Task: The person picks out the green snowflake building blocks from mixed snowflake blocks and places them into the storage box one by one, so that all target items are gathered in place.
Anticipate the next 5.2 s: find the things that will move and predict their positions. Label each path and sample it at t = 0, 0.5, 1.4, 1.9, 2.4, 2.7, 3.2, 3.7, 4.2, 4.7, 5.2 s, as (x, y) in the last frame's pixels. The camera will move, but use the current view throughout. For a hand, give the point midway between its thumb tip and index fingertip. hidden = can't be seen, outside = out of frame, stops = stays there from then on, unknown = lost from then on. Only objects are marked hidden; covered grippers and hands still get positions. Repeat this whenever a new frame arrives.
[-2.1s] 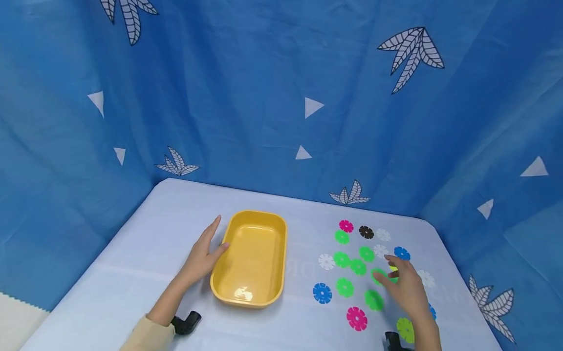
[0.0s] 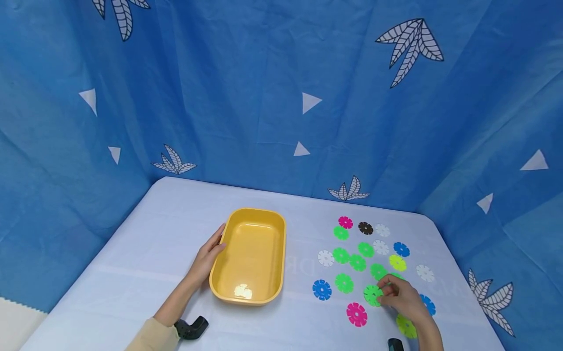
green snowflake block: (373, 294) (376, 285) (302, 221) (265, 224) (251, 224) (248, 230) stops
right hand: (379, 296) (384, 284) (308, 221) (270, 224) (255, 224) (251, 230) (250, 232) (250, 232) (250, 233) (291, 249) (346, 265)

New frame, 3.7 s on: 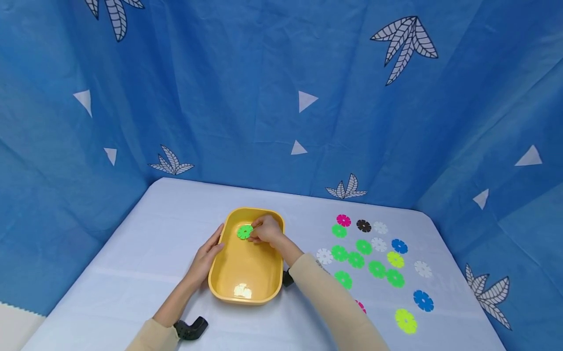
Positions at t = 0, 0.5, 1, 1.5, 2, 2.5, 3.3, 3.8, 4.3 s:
right hand: (248, 232) (248, 232) (289, 247) (344, 262) (351, 272) (349, 280) (347, 284) (349, 282) (356, 276)

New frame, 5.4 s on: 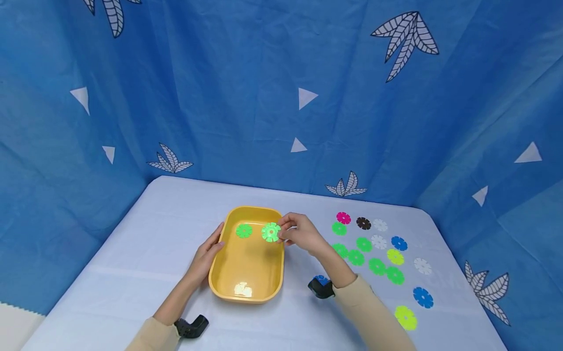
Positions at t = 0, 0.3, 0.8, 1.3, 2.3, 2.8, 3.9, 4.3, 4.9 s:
green snowflake block: (272, 232) (250, 234) (242, 243) stops
right hand: (277, 232) (255, 235) (245, 244) (244, 246) (245, 246) (246, 245) (346, 257) (401, 263) (403, 273)

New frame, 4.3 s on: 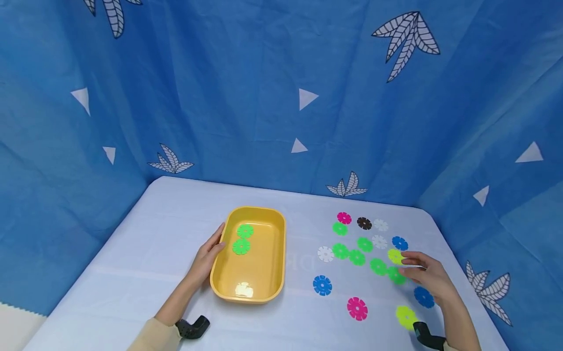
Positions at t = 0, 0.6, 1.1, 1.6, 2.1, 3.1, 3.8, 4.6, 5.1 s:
green snowflake block: (397, 275) (397, 275) (397, 275) (396, 274) (397, 274) (397, 274) (399, 276) (398, 267) (356, 249)
right hand: (402, 264) (404, 274) (402, 277) (401, 279) (402, 280) (402, 280) (409, 277) (409, 268) (364, 251)

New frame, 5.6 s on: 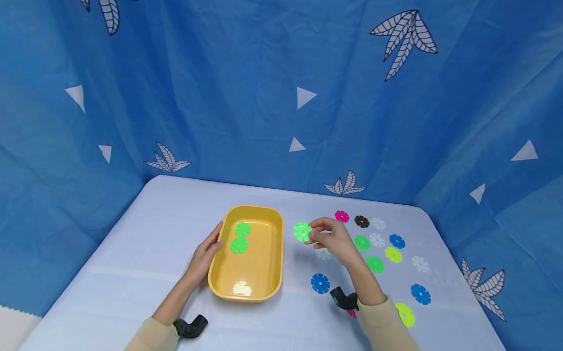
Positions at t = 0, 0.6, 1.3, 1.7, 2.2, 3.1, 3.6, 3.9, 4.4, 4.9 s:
green snowflake block: (303, 232) (251, 243) (237, 259) stops
right hand: (309, 232) (256, 243) (241, 259) (240, 260) (240, 262) (241, 262) (240, 259) (246, 253) (329, 258) (379, 258)

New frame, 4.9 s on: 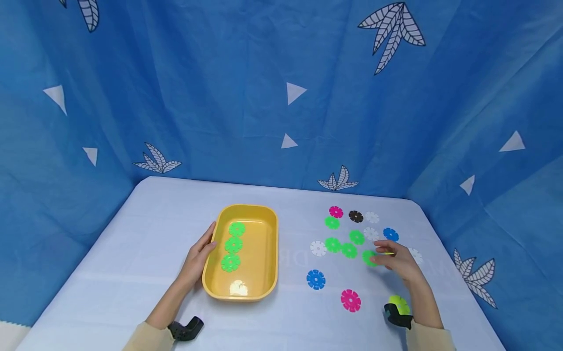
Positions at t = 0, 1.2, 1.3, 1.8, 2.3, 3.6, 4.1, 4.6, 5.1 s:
green snowflake block: (370, 258) (371, 257) (371, 258) (372, 257) (372, 256) (334, 243) (287, 238) (243, 253) (227, 279)
right hand: (373, 253) (374, 261) (374, 262) (375, 261) (375, 260) (339, 242) (291, 237) (247, 253) (229, 277)

